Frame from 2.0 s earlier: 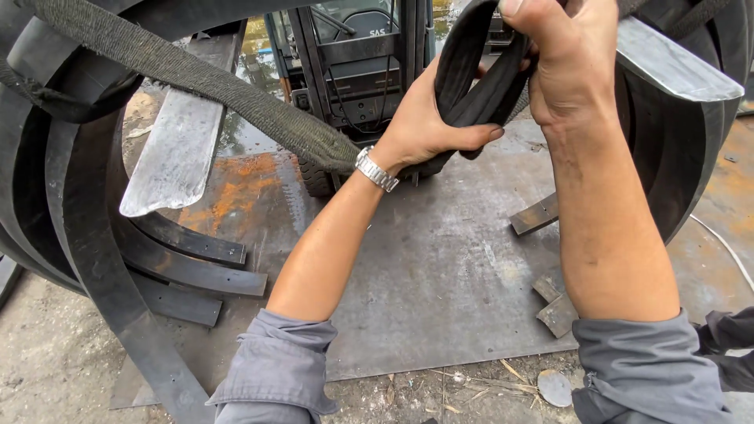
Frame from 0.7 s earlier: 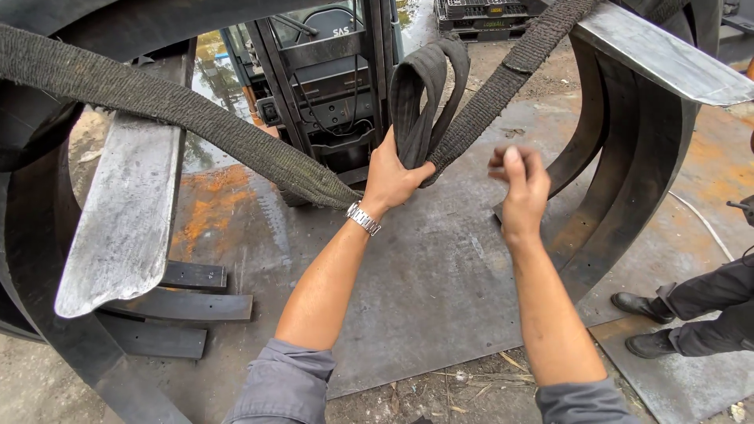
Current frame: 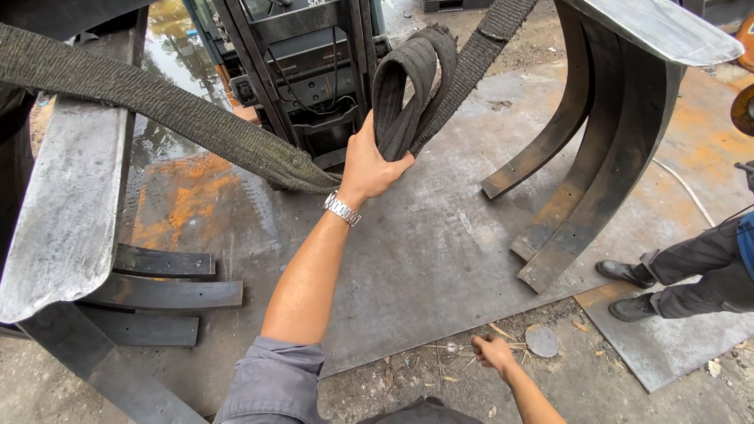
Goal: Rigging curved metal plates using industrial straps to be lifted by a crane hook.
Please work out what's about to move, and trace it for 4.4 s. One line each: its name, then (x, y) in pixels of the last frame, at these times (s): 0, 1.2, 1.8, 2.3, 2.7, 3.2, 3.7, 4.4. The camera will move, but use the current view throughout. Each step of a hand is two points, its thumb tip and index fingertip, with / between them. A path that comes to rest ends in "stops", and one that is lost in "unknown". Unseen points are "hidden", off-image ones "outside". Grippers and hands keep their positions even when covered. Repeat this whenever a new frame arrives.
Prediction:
black lifting strap loops: (406, 104) (397, 106) (381, 103) (395, 101) (405, 123) (434, 145) (434, 165) (425, 172)
left hand: (411, 154)/(396, 110) (406, 155)/(391, 117) (401, 168)/(386, 130) (403, 163)/(390, 128) (402, 176)/(389, 134) (408, 185)/(397, 158) (408, 187)/(397, 170) (401, 192)/(395, 173)
right hand: (472, 338)/(473, 346) (456, 260)/(460, 256) (350, 134)/(359, 67) (359, 97)/(379, 81) (374, 124)/(388, 105) (401, 150)/(414, 124) (400, 175)/(417, 148) (393, 179)/(403, 157)

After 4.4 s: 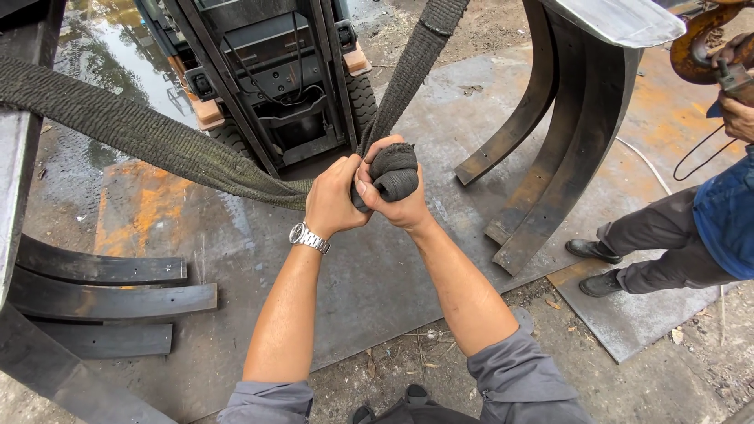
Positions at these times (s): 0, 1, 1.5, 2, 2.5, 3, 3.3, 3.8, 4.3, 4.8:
black lifting strap loops: (391, 174) (396, 172) (379, 169) (299, 121) (267, 98) (267, 95) (272, 97) (270, 95) (289, 94) (303, 88)
left hand: (369, 195)/(361, 175) (372, 194)/(363, 173) (371, 195)/(355, 166) (351, 164)/(340, 148) (337, 147)/(329, 145) (339, 146)/(329, 141) (341, 147)/(331, 144) (338, 146)/(328, 141) (337, 138)/(332, 130) (348, 132)/(340, 120)
right hand: (357, 184)/(367, 160) (361, 183)/(377, 153) (369, 221)/(382, 129) (408, 210)/(405, 181) (427, 204)/(426, 190) (440, 196)/(438, 187) (453, 185)/(453, 179) (468, 171)/(470, 165) (573, 98)/(582, 97) (554, 109)/(576, 108)

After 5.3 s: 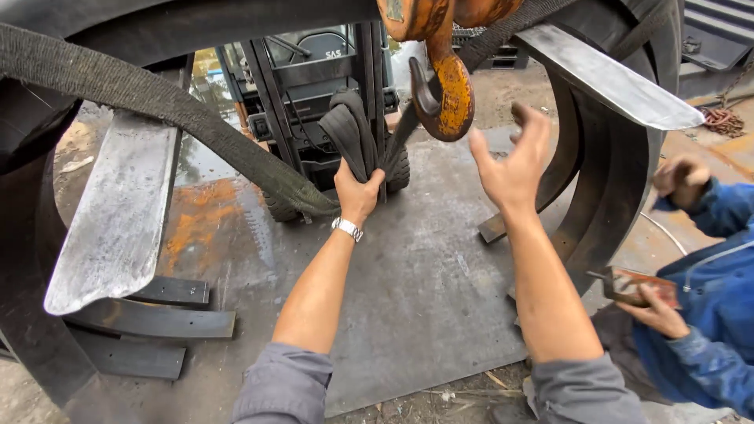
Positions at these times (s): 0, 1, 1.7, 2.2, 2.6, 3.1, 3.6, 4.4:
black lifting strap loops: (353, 139) (357, 120) (373, 126) (374, 128) (368, 118) (391, 134) (380, 123) (191, 104)
orange crane hook with pulley block: (448, 97) (432, 106) (430, 104) (429, 102) (429, 104) (419, 100) (405, 79) hidden
left hand: (379, 167)/(367, 151) (376, 180)/(376, 174) (383, 174)/(379, 157) (374, 173)/(371, 149) (358, 119)/(337, 72) (365, 109)/(371, 102) (387, 179)/(357, 154) (235, 408)/(231, 401)
right hand: (471, 135)/(513, 107) (448, 97)/(428, 98) (442, 98)/(425, 99) (438, 101)/(424, 99) (431, 109)/(421, 105) (422, 96)/(416, 82) (424, 68)/(401, 65) (371, 280)/(376, 272)

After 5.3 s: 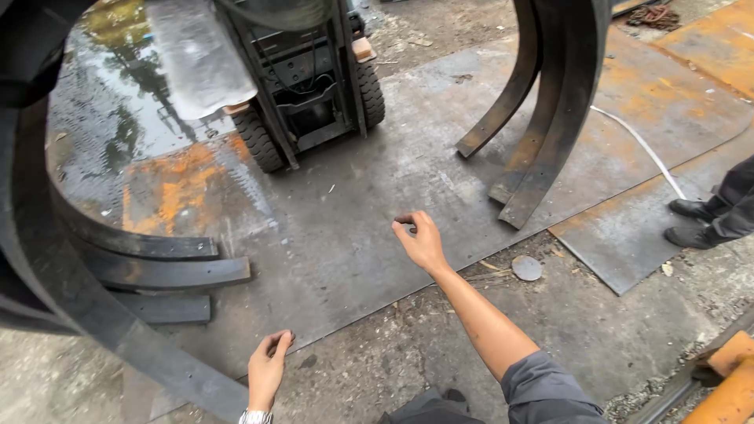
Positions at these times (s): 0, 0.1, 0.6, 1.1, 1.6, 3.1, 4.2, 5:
left hand: (285, 337)/(288, 336) (286, 343)/(288, 341) (268, 351)/(272, 349) (229, 361)/(235, 359) outside outside (19, 249)/(18, 253) (83, 201)/(84, 207)
right hand: (394, 227)/(397, 222) (389, 232)/(392, 227) (361, 238)/(364, 234) (290, 239)/(294, 233) (125, 210)/(121, 189) (33, 184)/(45, 181) outside outside/(7, 340)

